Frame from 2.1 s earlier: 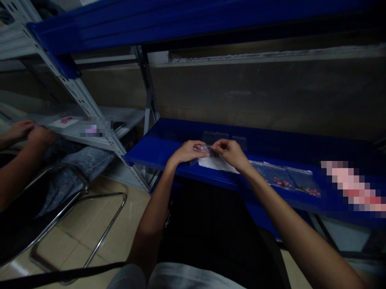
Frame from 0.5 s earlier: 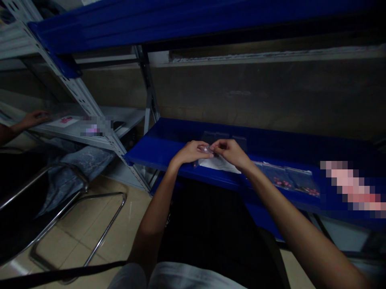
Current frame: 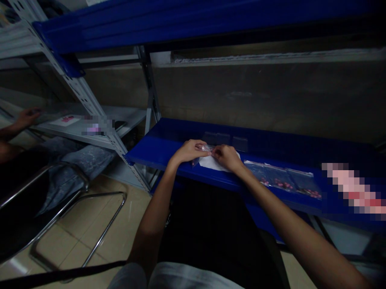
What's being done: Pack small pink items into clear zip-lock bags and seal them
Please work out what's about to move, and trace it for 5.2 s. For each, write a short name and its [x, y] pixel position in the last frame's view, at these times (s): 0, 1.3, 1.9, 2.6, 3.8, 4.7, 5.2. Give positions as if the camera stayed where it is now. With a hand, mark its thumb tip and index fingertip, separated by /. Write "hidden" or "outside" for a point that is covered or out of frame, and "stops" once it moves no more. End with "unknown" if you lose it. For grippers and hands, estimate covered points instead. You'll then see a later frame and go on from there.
clear zip-lock bag: [203, 153] [202, 154] [202, 153] [205, 154] [214, 154] [236, 163] [246, 164]
left hand: [211, 155]/[209, 147] [211, 155]/[209, 147] [212, 156]/[209, 147] [216, 157]/[214, 147] [220, 156]/[220, 148] [236, 154]/[233, 152] [239, 155]/[239, 156]
right hand: [216, 154]/[213, 155] [226, 151]/[222, 151] [226, 151]/[223, 152] [225, 146]/[222, 146] [217, 145]/[217, 153] [246, 156]/[245, 157] [251, 156]/[250, 156]

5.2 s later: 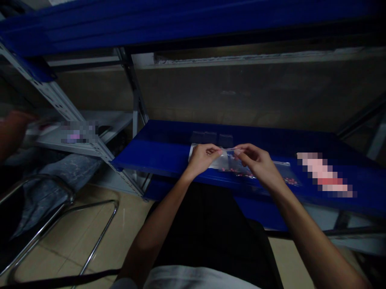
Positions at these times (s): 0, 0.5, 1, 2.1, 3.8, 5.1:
clear zip-lock bag: [226, 160] [227, 161] [228, 165] [245, 162] [243, 165] [243, 165]
left hand: [223, 152]/[223, 153] [228, 153]/[228, 155] [228, 155]/[230, 158] [239, 161]/[236, 150] [199, 142]/[199, 141] [197, 140]/[195, 140]
right hand: [233, 151]/[233, 152] [230, 154]/[231, 157] [229, 156]/[230, 160] [251, 164]/[251, 153] [258, 195]/[246, 201] [207, 136]/[208, 132]

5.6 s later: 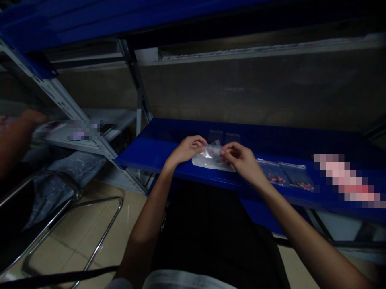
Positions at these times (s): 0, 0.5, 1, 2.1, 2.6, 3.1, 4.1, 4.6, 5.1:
clear zip-lock bag: [212, 152] [211, 151] [217, 151] [204, 150] [200, 151] [201, 156] [200, 151] [196, 152] [199, 154]
left hand: [205, 150]/[208, 147] [213, 154]/[212, 144] [226, 158]/[224, 141] [212, 155]/[209, 143] [207, 156]/[205, 146] [205, 165]/[204, 155] [209, 155]/[208, 147] [208, 156]/[204, 148] [209, 157]/[208, 151]
right hand: [219, 152]/[223, 152] [219, 152]/[222, 153] [222, 150]/[220, 154] [219, 155]/[217, 154] [213, 154]/[211, 154] [213, 156]/[211, 157] [216, 148]/[212, 148] [214, 153]/[210, 154] [208, 144]/[207, 147]

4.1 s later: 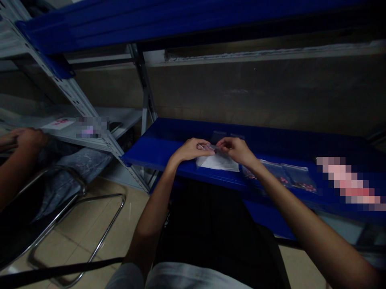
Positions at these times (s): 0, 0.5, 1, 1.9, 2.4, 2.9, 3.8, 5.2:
left hand: [214, 155]/[212, 147] [212, 155]/[208, 148] [213, 157]/[212, 151] [212, 157]/[208, 150] stops
right hand: [220, 148]/[216, 148] [217, 153]/[214, 154] [212, 144]/[211, 147] [211, 144]/[212, 147] [219, 154]/[217, 154] [220, 155]/[216, 154] [217, 151]/[213, 152] [218, 152]/[214, 153]

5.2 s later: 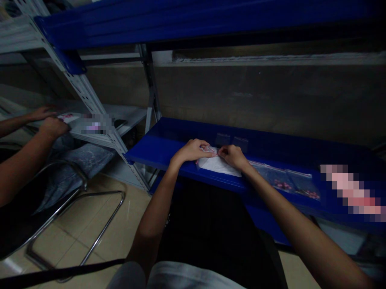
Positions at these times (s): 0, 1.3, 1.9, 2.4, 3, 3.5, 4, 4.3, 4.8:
clear zip-lock bag: [205, 152] [205, 158] [203, 161] [215, 163] [233, 169] [245, 173] [246, 174] [244, 173] [264, 167]
left hand: [215, 156]/[211, 150] [212, 156]/[211, 150] [204, 158]/[205, 152] [218, 159]/[216, 153] [230, 160]/[230, 161] [247, 166]/[247, 167] [250, 169]/[248, 172] [248, 166]/[250, 171] [259, 165]/[260, 164]
right hand: [221, 153]/[217, 155] [215, 148]/[215, 149] [215, 161]/[212, 160] [221, 160]/[223, 156] [241, 162]/[242, 157] [249, 164]/[247, 166] [250, 165]/[249, 170] [254, 167]/[248, 168] [277, 160]/[268, 154]

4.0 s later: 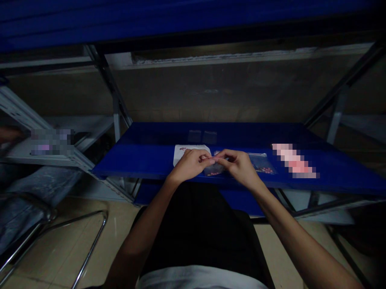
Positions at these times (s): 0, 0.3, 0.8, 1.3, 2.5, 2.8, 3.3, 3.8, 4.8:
clear zip-lock bag: [213, 166] [211, 166] [229, 156] [247, 156] [226, 163] stops
clear zip-lock bag: [210, 137] [210, 137] [210, 137] [210, 137] [210, 137] [214, 138] [208, 144] [202, 148] [180, 151]
left hand: [214, 160]/[215, 163] [212, 158]/[215, 163] [222, 156]/[223, 155] [241, 153]/[240, 141] [210, 139]/[208, 138] [209, 136]/[211, 139] [202, 149]/[201, 134] [192, 149]/[194, 136] [184, 153]/[180, 147]
right hand: [214, 157]/[215, 162] [216, 158]/[214, 160] [232, 149]/[228, 144] [255, 159]/[254, 152] [214, 140]/[216, 140] [214, 138]/[214, 136] [215, 142]/[220, 138] [208, 148]/[214, 150] [195, 150]/[194, 150]

